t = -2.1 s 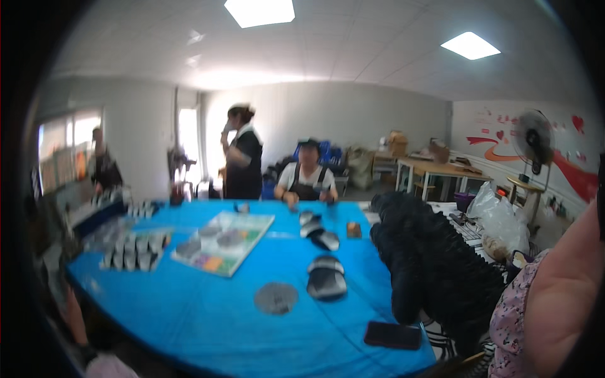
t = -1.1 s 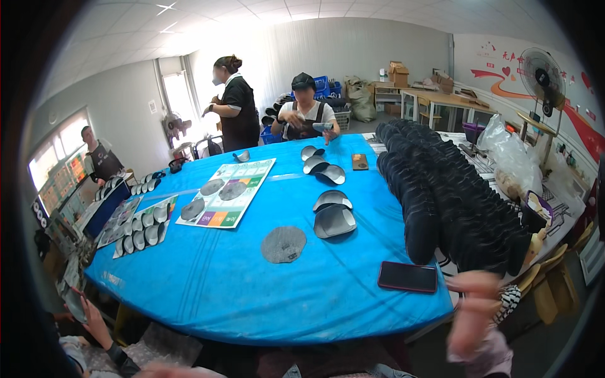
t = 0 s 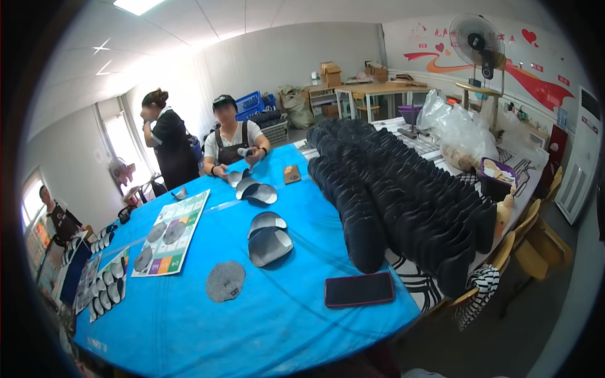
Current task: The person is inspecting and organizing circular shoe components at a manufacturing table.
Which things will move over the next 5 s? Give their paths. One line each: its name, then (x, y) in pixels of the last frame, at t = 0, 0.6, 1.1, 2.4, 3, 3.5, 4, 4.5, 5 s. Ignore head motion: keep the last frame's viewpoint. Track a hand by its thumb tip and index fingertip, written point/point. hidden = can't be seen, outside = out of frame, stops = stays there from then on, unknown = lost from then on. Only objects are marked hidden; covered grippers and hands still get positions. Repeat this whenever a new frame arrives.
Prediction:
small black camera with strap: hidden hidden hidden hidden outside outside outside (265, 377) (244, 357)
left hand: outside (128, 348)/(128, 341) (114, 363)/(115, 360) outside outside unknown
right hand: (418, 373)/(419, 367) (392, 351)/(390, 342) (363, 335)/(358, 325) (359, 339)/(350, 326) outside/(261, 373) outside outside (262, 368)/(255, 377) (249, 349)/(243, 359)

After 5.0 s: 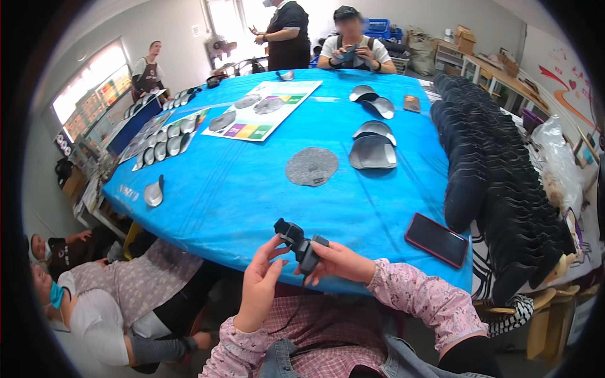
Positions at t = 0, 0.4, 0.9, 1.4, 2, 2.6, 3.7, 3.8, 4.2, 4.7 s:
small black camera with strap: (304, 249) (305, 252) (317, 251) (312, 254) (309, 253) (297, 261) (270, 317) (270, 309) (272, 280) (247, 284)
left hand: (282, 259)/(280, 233) (286, 257)/(289, 239) (293, 241)/(299, 222) (284, 238)/(309, 231) (289, 233)/(310, 222) (295, 213)/(300, 198) (275, 192)/(270, 164) (325, 215)/(328, 196) (259, 151)/(271, 138) (318, 199)/(331, 178)
right hand: (315, 243)/(298, 251) (316, 245)/(300, 252) (319, 246)/(311, 254) (321, 272)/(312, 259) (309, 240)/(309, 244) (291, 248)/(296, 251) (270, 320)/(270, 311) (261, 313)/(263, 304) (267, 280)/(270, 273) (246, 283)/(251, 275)

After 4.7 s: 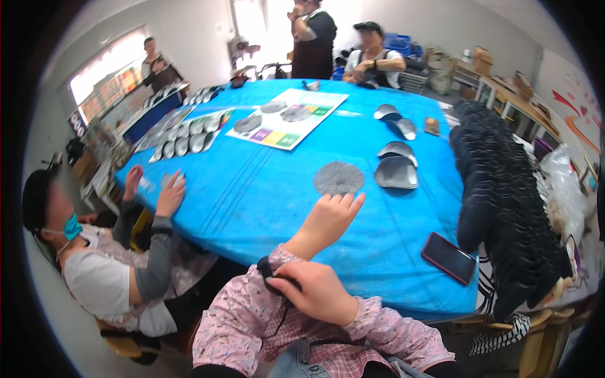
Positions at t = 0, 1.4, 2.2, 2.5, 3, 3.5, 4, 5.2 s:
small black camera with strap: hidden hidden hidden hidden hidden hidden (412, 341) (252, 243)
left hand: (348, 207)/(364, 190) outside (342, 250)/(348, 236) (342, 251)/(347, 236) (343, 252)/(348, 239) (343, 250)/(350, 241) (373, 311)/(387, 291) (223, 235)/(249, 222)
right hand: (279, 279)/(284, 272) (410, 373)/(414, 377) (405, 369)/(405, 375) (407, 368)/(408, 373) (410, 368)/(411, 373) (417, 377)/outside (414, 345)/(410, 336) (412, 351)/outside

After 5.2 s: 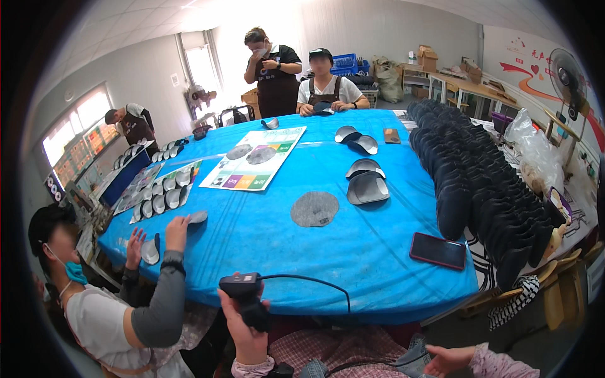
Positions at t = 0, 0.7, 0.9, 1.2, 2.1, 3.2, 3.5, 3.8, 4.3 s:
small black camera with strap: (243, 291) (314, 312) (339, 310) (334, 315) (376, 318) (375, 322) (379, 320) (390, 310) (389, 273)
left hand: (214, 289)/(234, 272) (310, 313)/(304, 287) (330, 315)/(327, 286) (321, 318)/(318, 298) (374, 331)/(371, 321) (382, 334)/(381, 298) (380, 334)/(381, 300) (392, 325)/(389, 287) (391, 300)/(369, 256)
right hand: (427, 346)/outside (336, 338)/(327, 328) (352, 325)/(339, 323) (375, 333)/(334, 311) (386, 296)/(373, 276) (306, 254)/(323, 197) (350, 193)/(320, 184) (306, 214)/(308, 186) (339, 171)/(327, 168)

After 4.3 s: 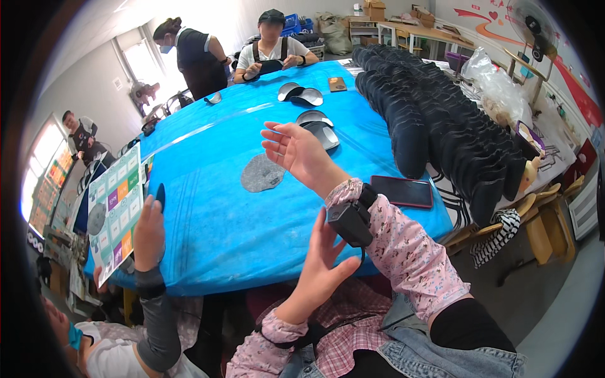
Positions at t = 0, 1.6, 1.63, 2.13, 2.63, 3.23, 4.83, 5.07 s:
curved grey shoe component with white edge: (323, 136) (323, 136) (323, 136) (323, 136) (323, 136) (302, 220) (317, 250) (317, 250)
left hand: (357, 254)/(326, 208) (341, 247)/(350, 232) (336, 249)/(345, 233) (232, 261)/(230, 254) (261, 253)/(253, 239) (295, 254)/(261, 227) (320, 273)/(302, 234) (319, 272)/(297, 232)
right hand: (276, 124)/(266, 123) (269, 287)/(248, 289) (271, 283)/(253, 285) (380, 210)/(382, 184) (331, 157)/(326, 149) (324, 218)/(324, 215) (337, 269)/(317, 225) (336, 269)/(317, 225)

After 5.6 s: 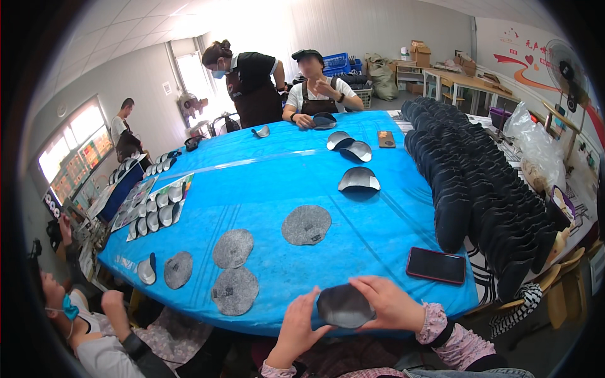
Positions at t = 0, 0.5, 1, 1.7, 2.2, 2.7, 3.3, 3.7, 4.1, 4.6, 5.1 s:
curved grey shoe component with white edge: (345, 306) (358, 285) stops
round grey and black fabric piece: (234, 291) (235, 291) (310, 317) (334, 292) (330, 338) (324, 313) (318, 337) (324, 332) (328, 327) (321, 336) (316, 331)
left hand: (331, 324)/(317, 289) (250, 307)/(236, 288) (291, 330)/(288, 314) (277, 308)/(275, 292) (323, 341)/(304, 305) (289, 340)/(290, 329) (315, 342)/(308, 320) (306, 330)/(306, 320) (310, 347)/(300, 313) (299, 329)/(298, 318) (288, 327)/(288, 321)
right hand: (360, 326)/(354, 279) (361, 308)/(363, 271) (343, 329)/(340, 291) (370, 271)/(363, 267) (345, 334)/(339, 326) (350, 315)/(345, 297) (337, 330)/(332, 318) (344, 322)/(344, 311) (349, 312)/(350, 302) (350, 328)/(336, 318) (348, 319)/(341, 295)

